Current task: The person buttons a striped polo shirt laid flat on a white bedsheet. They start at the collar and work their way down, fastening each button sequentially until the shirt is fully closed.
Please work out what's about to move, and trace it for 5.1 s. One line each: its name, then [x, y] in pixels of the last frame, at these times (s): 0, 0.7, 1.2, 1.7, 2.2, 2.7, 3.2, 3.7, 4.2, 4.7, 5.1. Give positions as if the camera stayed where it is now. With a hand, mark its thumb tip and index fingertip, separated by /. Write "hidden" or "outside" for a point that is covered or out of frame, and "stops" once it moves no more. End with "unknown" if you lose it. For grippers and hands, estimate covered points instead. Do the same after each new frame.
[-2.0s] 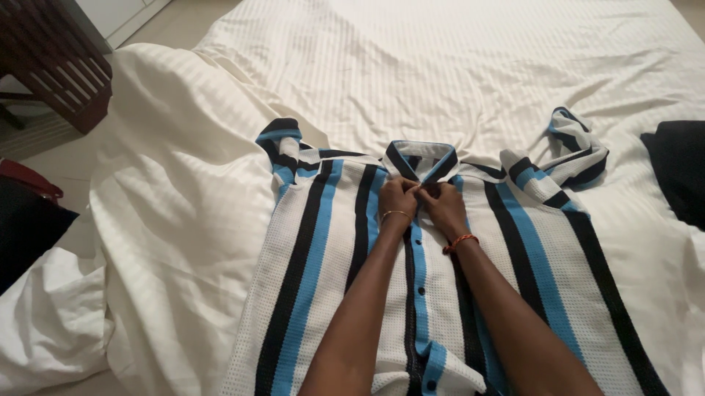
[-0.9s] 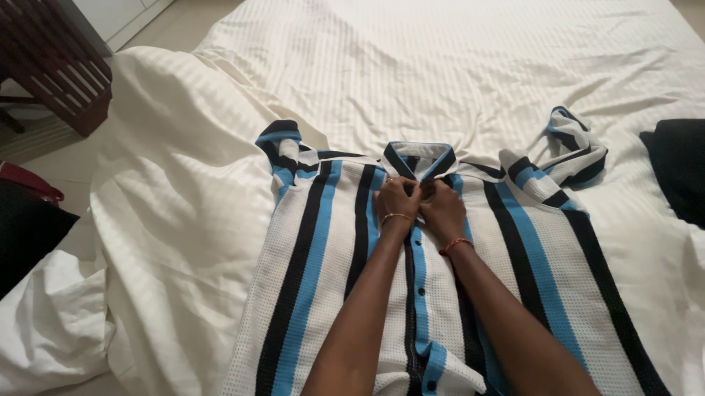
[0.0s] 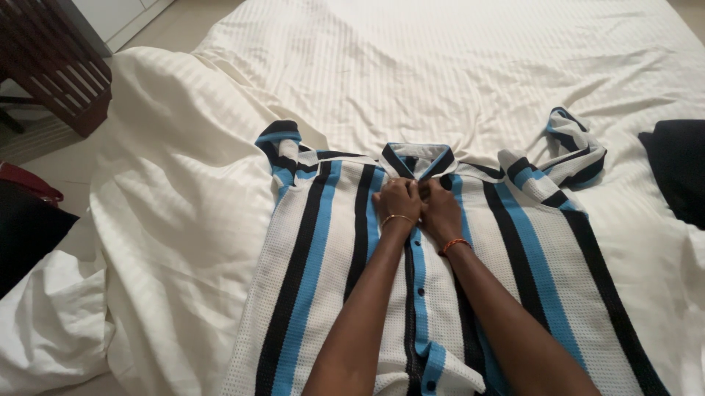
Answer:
left hand: [415, 182]/[412, 185] [421, 201]/[405, 200] [418, 213]/[406, 213] [410, 209]/[406, 211] [419, 216]/[405, 214] [417, 213]/[413, 212] [417, 211]/[410, 212] [417, 211]/[414, 211] stops
right hand: [415, 197]/[420, 189] [421, 226]/[426, 197] [417, 233]/[416, 229] [423, 218]/[424, 217] stops

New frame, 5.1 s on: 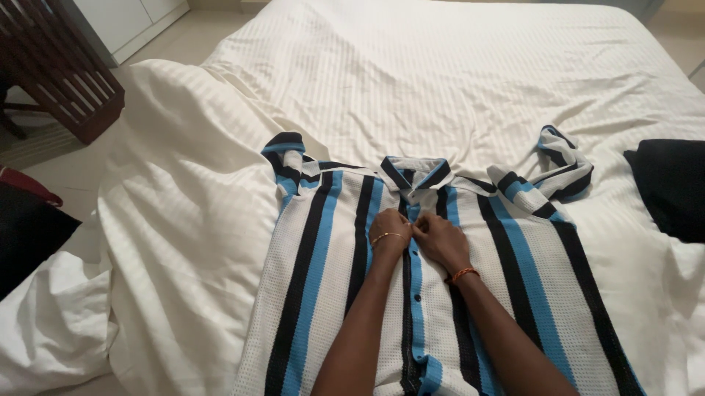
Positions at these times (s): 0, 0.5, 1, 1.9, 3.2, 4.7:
left hand: [409, 223]/[406, 222] [408, 226]/[397, 217] [404, 228]/[399, 223] [417, 256]/[396, 248] [413, 254]/[407, 239] [413, 255]/[404, 236]
right hand: [412, 226]/[419, 230] [410, 236]/[413, 218] [413, 269]/[407, 251] [417, 261]/[419, 259] [416, 252]/[420, 256] [416, 257]/[416, 254]

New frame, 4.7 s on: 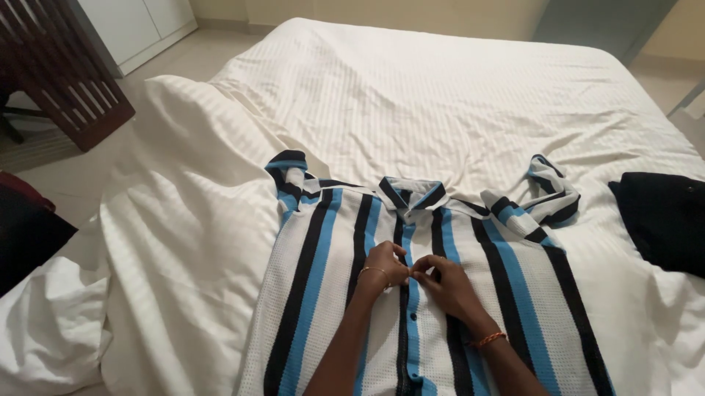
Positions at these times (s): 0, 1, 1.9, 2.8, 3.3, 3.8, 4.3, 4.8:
white, blue and black striped shirt: [412, 294] [413, 291] [405, 260] [410, 250] [410, 256] [405, 274] [405, 295] [403, 296]
left hand: [411, 274]/[402, 255] [410, 259]/[401, 237] [359, 181]/[347, 163] [368, 178]/[368, 172] [395, 214]/[376, 187] [405, 274]/[394, 250] [403, 279]/[392, 274] [402, 272]/[398, 272]
right hand: [414, 276]/[413, 273] [415, 267]/[422, 246] [436, 185]/[449, 173] [434, 183]/[438, 185] [404, 218]/[421, 201] [410, 275]/[405, 250] [406, 288]/[415, 285] [402, 285]/[413, 282]

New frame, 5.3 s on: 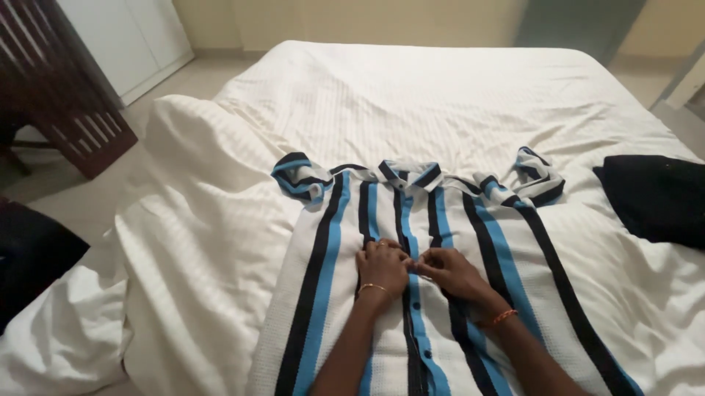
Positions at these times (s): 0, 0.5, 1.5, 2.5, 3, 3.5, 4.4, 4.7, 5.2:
left hand: [407, 261]/[407, 260] [409, 262]/[405, 262] [405, 263]/[402, 264] [407, 263]/[403, 266] [403, 257]/[405, 260] [415, 282]/[408, 257] [429, 306]/[416, 301] [413, 310]/[402, 308] [412, 309]/[408, 308]
right hand: [413, 264]/[417, 268] [413, 263]/[418, 266] [409, 264]/[419, 269] [417, 267]/[418, 264] [410, 270]/[418, 265] [405, 319]/[419, 272] [419, 289]/[427, 292] [418, 303]/[420, 311] [419, 318]/[420, 318]

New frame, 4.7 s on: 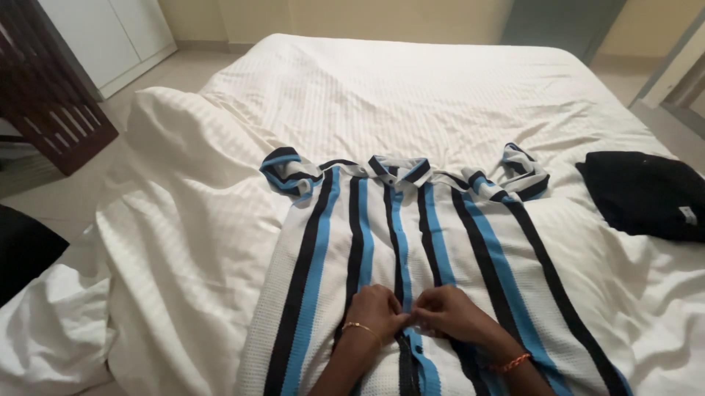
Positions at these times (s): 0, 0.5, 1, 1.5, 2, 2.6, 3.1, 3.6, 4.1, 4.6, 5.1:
left hand: [407, 316]/[396, 314] [406, 315]/[402, 314] [408, 310]/[403, 313] [408, 308]/[403, 313] [406, 310]/[402, 314] [406, 308]/[403, 310] [400, 313]/[405, 311] [414, 340]/[408, 320] [412, 374]/[400, 355] [408, 391]/[410, 365] outside
right hand: [412, 309]/[414, 317] [413, 324]/[414, 324] [413, 316]/[415, 319] [413, 310]/[414, 316] [412, 310]/[414, 318] [410, 327]/[415, 320] [408, 323]/[418, 319] [417, 302]/[428, 317] [416, 363]/[420, 332] [438, 385]/[421, 359] outside

